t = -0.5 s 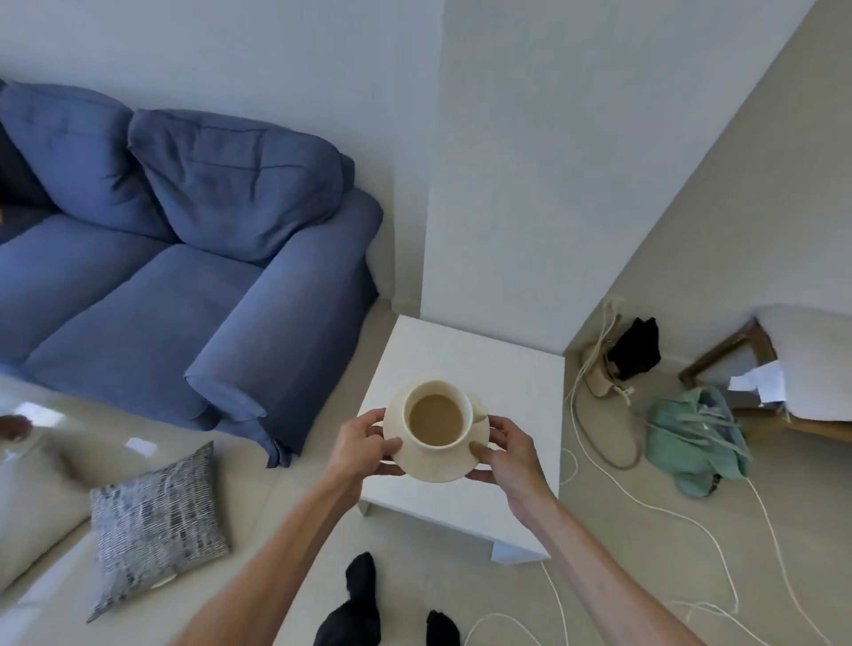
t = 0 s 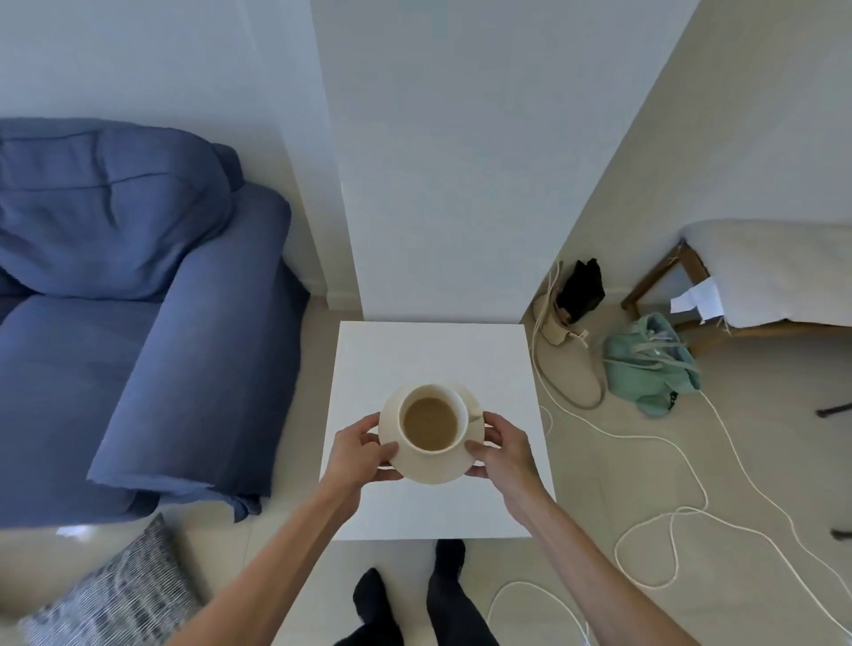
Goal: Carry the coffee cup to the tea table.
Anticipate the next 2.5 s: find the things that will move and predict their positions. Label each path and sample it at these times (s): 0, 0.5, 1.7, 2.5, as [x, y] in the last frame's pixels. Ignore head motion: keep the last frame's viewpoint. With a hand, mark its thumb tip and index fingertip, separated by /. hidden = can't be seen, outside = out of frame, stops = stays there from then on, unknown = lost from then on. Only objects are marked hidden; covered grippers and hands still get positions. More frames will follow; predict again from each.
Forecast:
white coffee cup with saucer: [431, 429] [441, 419] [440, 371] [439, 369]
left hand: [392, 453]/[393, 419] [412, 436]/[410, 413] [417, 382]/[417, 368] [413, 380]/[416, 369]
right hand: [470, 445]/[467, 419] [468, 432]/[467, 413] [461, 380]/[463, 369] [457, 378]/[460, 369]

